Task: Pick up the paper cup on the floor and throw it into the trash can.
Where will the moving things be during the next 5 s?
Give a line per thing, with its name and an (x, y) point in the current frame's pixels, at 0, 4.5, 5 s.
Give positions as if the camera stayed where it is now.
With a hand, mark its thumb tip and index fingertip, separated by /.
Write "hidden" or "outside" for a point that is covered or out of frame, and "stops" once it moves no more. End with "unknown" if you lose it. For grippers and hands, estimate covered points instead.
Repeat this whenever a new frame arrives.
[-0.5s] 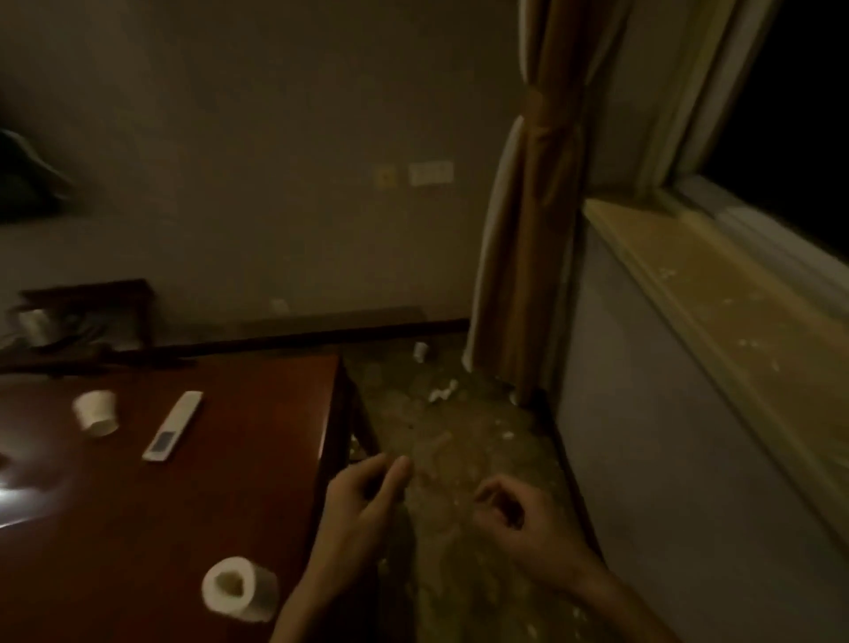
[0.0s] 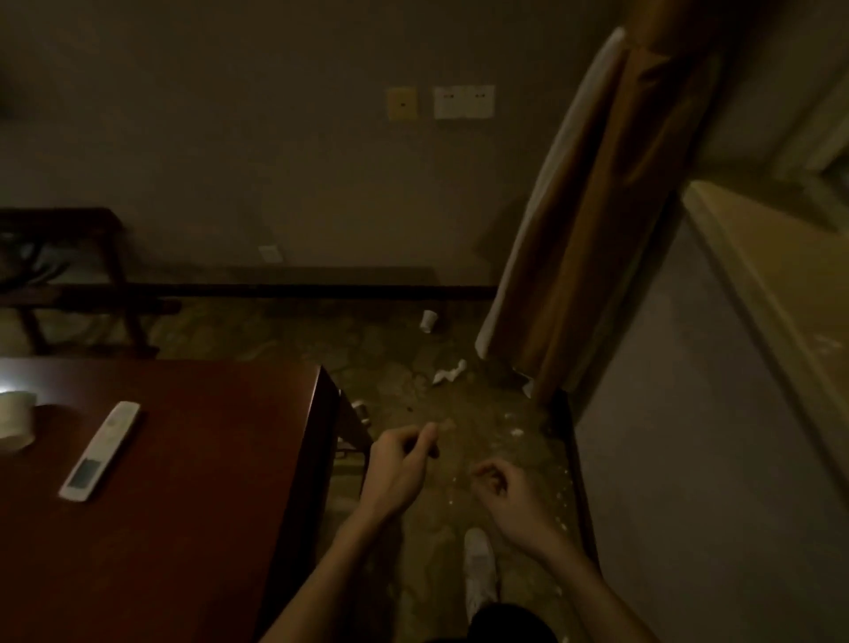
white paper cup with doodle print: (428, 321) hidden (389, 341)
crumpled white tissue: (450, 373) (388, 371) hidden
left hand: (434, 421)/(439, 456) (390, 370)/(391, 373) (371, 388)/(356, 389)

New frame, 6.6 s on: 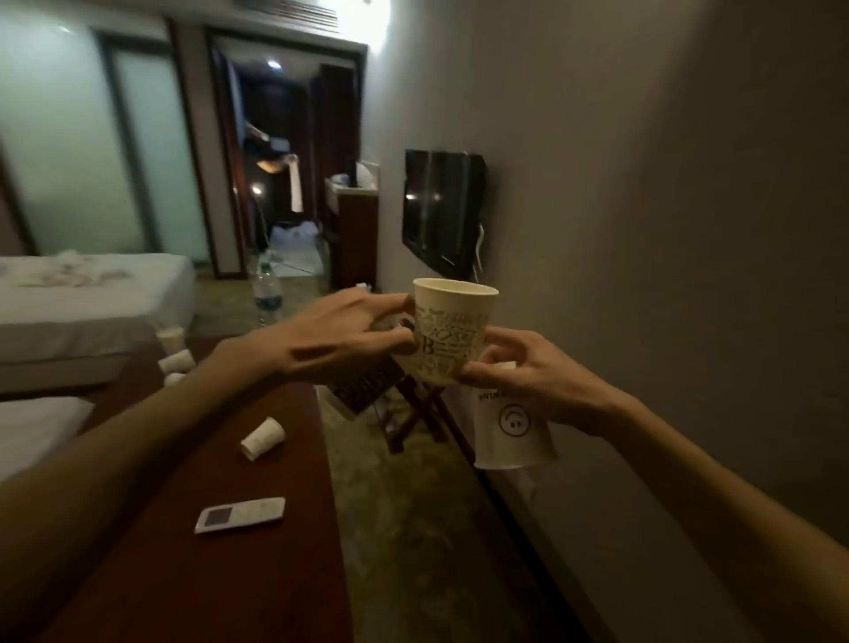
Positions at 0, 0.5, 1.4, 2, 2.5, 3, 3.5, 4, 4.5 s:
white paper cup with doodle print: (451, 329) (412, 293) (400, 285) (364, 248) (328, 222) (326, 212) (339, 217) (342, 222) (355, 254)
white smiley paper cup: (512, 422) (463, 342) (429, 298) (383, 256) (343, 229) (337, 218) (346, 222) (346, 224) (354, 252)
black patterned paper cup: (363, 382) (359, 329) (390, 301) (356, 259) (327, 232) (318, 213) (332, 213) (337, 217) (349, 252)
crumpled white tissue: hidden hidden (381, 293) hidden hidden hidden hidden hidden (352, 257)
left hand: (423, 327)/(435, 311) (397, 297)/(400, 285) (399, 284)/(392, 290) (360, 249)/(356, 252) (327, 219)/(322, 224) (323, 209)/(320, 217) (338, 215)/(338, 218) (343, 220)/(344, 224) (354, 249)/(354, 258)
right hand: (461, 365)/(451, 345) (424, 313)/(419, 312) (407, 283)/(397, 294) (369, 246)/(364, 252) (333, 220)/(329, 227) (329, 211)/(328, 214) (341, 218)/(341, 219) (343, 220)/(343, 224) (354, 252)/(354, 256)

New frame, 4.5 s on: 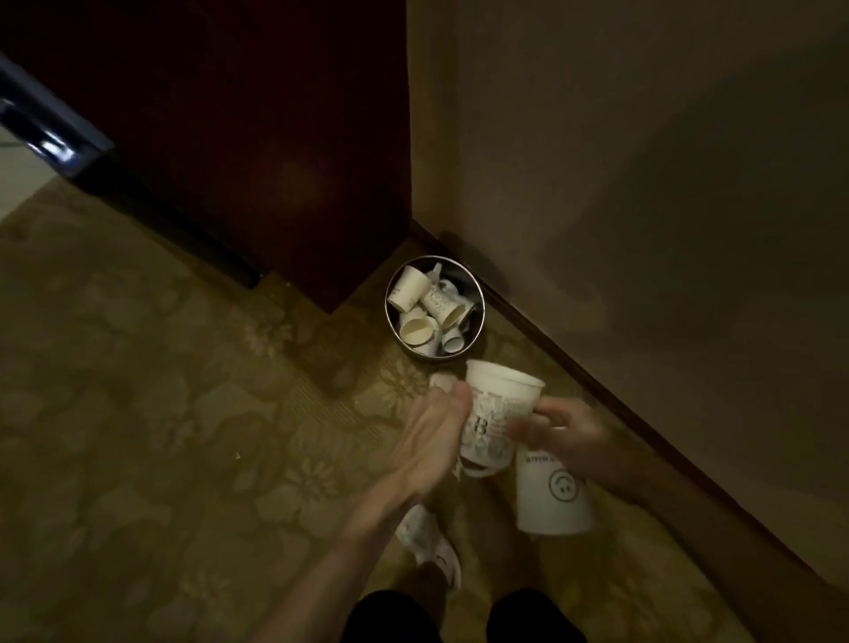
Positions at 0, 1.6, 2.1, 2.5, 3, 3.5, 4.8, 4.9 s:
white paper cup with doodle print: (496, 414) (426, 284) (426, 293) (427, 290) hidden hidden hidden hidden
white smiley paper cup: (553, 487) hidden (456, 291) (460, 288) hidden hidden hidden hidden
crumpled white tissue: (443, 383) hidden (425, 346) (421, 339) (421, 339) hidden hidden hidden
left hand: (471, 385)/(482, 413) (439, 310)/(433, 277) (431, 308)/(426, 278) (431, 305)/(419, 274) (566, 251)/(497, 274) unknown

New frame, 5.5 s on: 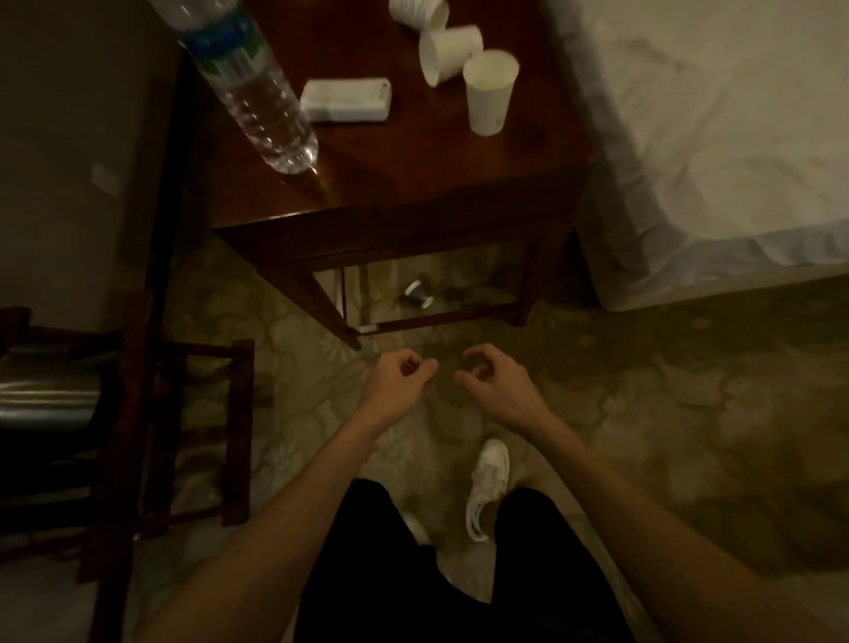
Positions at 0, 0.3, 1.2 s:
left hand: (434, 359)/(426, 379) (428, 331)/(429, 334) (426, 299)/(419, 286)
right hand: (452, 370)/(459, 356) (430, 331)/(435, 326) (429, 305)/(435, 299)

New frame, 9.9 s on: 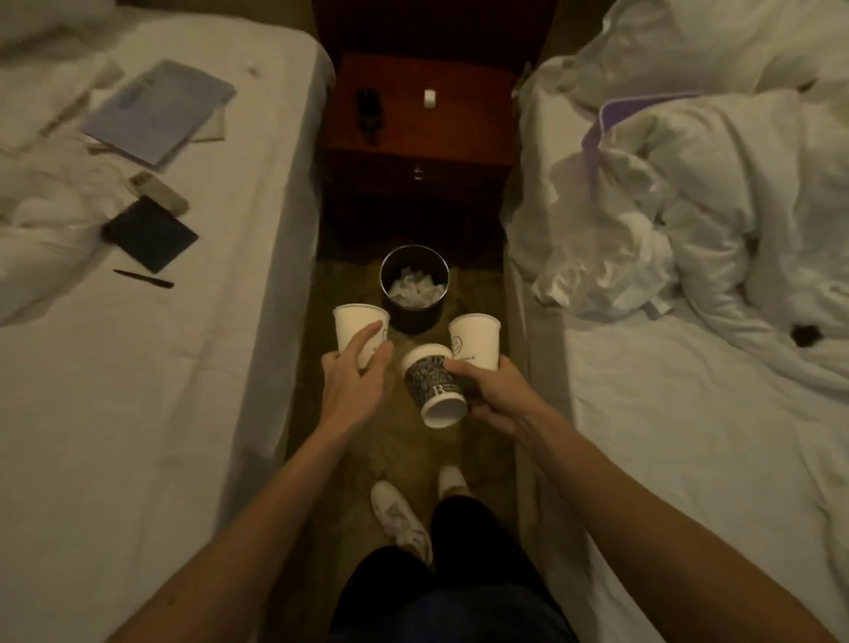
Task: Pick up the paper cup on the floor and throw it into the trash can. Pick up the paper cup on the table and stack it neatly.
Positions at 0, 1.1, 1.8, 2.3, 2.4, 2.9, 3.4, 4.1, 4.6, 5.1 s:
black patterned paper cup: (434, 384) (406, 269) hidden hidden hidden hidden hidden hidden hidden hidden
left hand: (387, 339)/(383, 322) (392, 270)/(395, 271) outside unknown
right hand: (440, 365)/(467, 352) (412, 268)/(418, 273) outside unknown

